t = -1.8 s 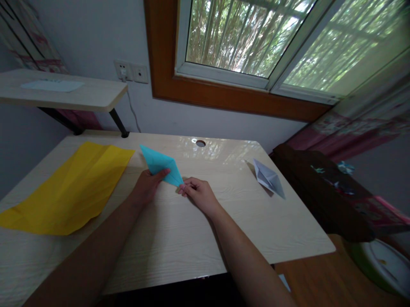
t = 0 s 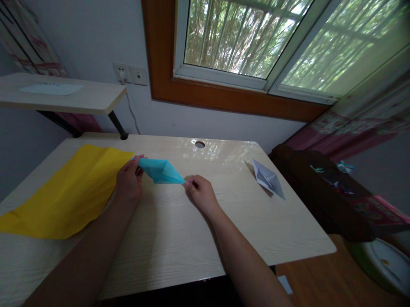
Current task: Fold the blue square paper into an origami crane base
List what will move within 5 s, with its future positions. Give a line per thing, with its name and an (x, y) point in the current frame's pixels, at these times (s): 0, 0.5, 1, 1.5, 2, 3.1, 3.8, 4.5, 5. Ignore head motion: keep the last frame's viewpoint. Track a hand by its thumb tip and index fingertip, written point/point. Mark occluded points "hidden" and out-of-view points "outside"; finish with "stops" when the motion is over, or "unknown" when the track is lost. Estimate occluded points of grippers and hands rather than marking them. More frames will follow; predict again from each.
blue folded origami paper: (161, 171) (165, 166) (166, 162) (166, 165) (171, 169) (169, 170) (175, 176) (178, 172) (176, 174)
left hand: (139, 157)/(140, 159) (160, 164)/(160, 166) (163, 166)/(165, 170) (171, 175)/(168, 179) (175, 178)/(165, 187) (169, 173)/(161, 181) (175, 180)/(172, 184) (172, 173)/(169, 179) (177, 179)/(174, 180)
right hand: (187, 184)/(185, 186) (188, 182)/(187, 183) (188, 181)/(188, 183) (177, 193)/(177, 196) (176, 192)/(179, 197) (177, 187)/(181, 196) (181, 178)/(185, 182) (184, 177)/(188, 185) (182, 180)/(186, 189)

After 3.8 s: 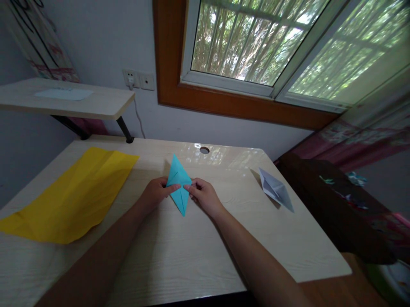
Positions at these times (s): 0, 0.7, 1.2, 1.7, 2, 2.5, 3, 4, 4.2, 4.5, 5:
blue folded origami paper: (179, 183) (183, 179) (180, 181) (180, 182) (179, 180) (178, 182) (173, 178) (168, 173) (169, 174) (174, 178) (176, 178)
left hand: (180, 187)/(175, 191) (177, 180)/(173, 186) (181, 186)/(179, 187) (181, 185)/(177, 181) (183, 187)/(181, 184) (182, 187)/(181, 187) (177, 181)/(176, 183) (173, 176)/(171, 178) (174, 177)/(172, 179) (178, 181)/(178, 183) (180, 182)/(180, 184)
right hand: (186, 186)/(189, 190) (188, 185)/(192, 192) (186, 187)/(191, 197) (185, 190)/(189, 198) (185, 189)/(190, 199) (185, 189)/(190, 198) (182, 193)/(185, 199) (179, 200)/(183, 204) stops

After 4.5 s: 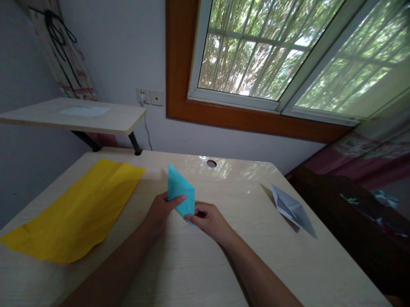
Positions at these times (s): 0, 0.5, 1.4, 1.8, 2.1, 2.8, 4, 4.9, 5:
blue folded origami paper: (181, 194) (183, 193) (173, 187) (175, 189) (177, 190) (181, 192) (188, 203) stops
left hand: (185, 197)/(185, 199) (187, 198)/(187, 199) (177, 189)/(175, 191) (179, 191)/(178, 192) (178, 189)/(178, 195) (183, 194)/(179, 200) (184, 202)/(185, 203) (190, 210)/(191, 212) (190, 210)/(191, 213)
right hand: (186, 217)/(193, 222) (186, 219)/(190, 223) (186, 220)/(191, 224) (189, 212)/(190, 218) (192, 208)/(195, 215) (194, 206)/(198, 193) (200, 200)/(201, 202) stops

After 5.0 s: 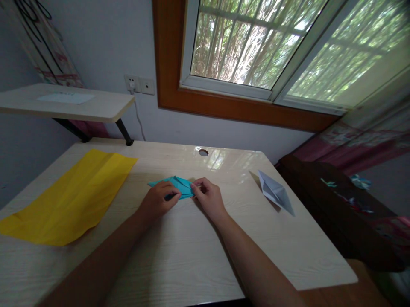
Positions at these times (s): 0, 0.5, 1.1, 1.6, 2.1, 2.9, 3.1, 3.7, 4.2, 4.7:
blue folded origami paper: (179, 188) (178, 186) (180, 181) (178, 189) (182, 188) (184, 190) (183, 191) (190, 191) (190, 192) (187, 188)
left hand: (180, 195)/(181, 197) (180, 198)/(181, 197) (172, 183)/(173, 183) (170, 183)/(172, 181) (176, 189)/(177, 183) (175, 194)/(178, 186) (179, 194)/(178, 187) (179, 193)/(184, 183) (181, 195)/(180, 186) (178, 189)/(178, 182)
right hand: (192, 185)/(193, 187) (192, 185)/(193, 188) (193, 185)/(194, 188) (192, 187)/(199, 174) (194, 192)/(190, 184) (194, 191)/(188, 184) (191, 188)/(188, 185) (195, 183)/(192, 184) (194, 185)/(190, 185) (206, 182)/(186, 179)

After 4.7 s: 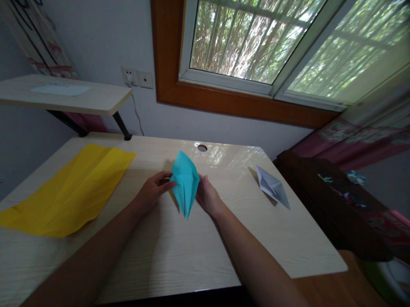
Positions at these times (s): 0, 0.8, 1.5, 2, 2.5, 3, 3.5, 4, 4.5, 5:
blue folded origami paper: (185, 182) (183, 184) (183, 174) (177, 175) (175, 176) (173, 177) (172, 177) (172, 177) (171, 176) (174, 178)
left hand: (177, 183)/(176, 177) (179, 186)/(177, 178) (179, 185)/(177, 177) (171, 178)/(169, 175) (169, 175)/(170, 173) (164, 175)/(165, 174) (161, 173)/(161, 176) (162, 173)/(165, 173) (157, 173)/(160, 172) (161, 168)/(158, 158)
right hand: (204, 176)/(184, 174) (187, 184)/(188, 173) (184, 188)/(189, 178) (181, 191)/(179, 182) (179, 193)/(178, 181) (178, 194)/(176, 182) (178, 194)/(175, 183) (179, 194)/(176, 184) (180, 192)/(177, 183) (179, 193)/(180, 181)

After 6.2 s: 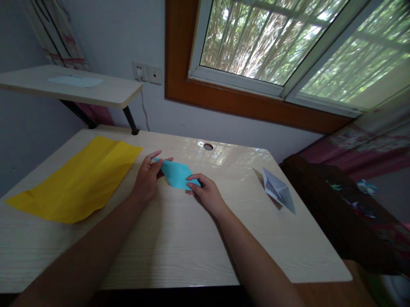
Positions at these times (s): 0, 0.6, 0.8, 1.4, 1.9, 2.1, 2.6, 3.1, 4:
blue folded origami paper: (177, 174) (177, 173) (178, 173) (178, 177) (174, 178) (174, 178) (180, 170) (178, 175) (178, 183)
left hand: (163, 159)/(161, 152) (156, 157)/(159, 153) (165, 159)/(161, 151) (172, 165)/(175, 170) (161, 158)/(169, 161) (159, 158)/(166, 159) (173, 165)/(175, 162) (172, 167)/(165, 153) (173, 170)/(174, 157)
right hand: (188, 184)/(188, 181) (189, 183)/(189, 180) (189, 183)/(189, 180) (186, 186)/(190, 181) (185, 188)/(188, 185) (184, 189)/(191, 187) (190, 183)/(196, 182) (196, 177)/(193, 169) (191, 183)/(186, 180)

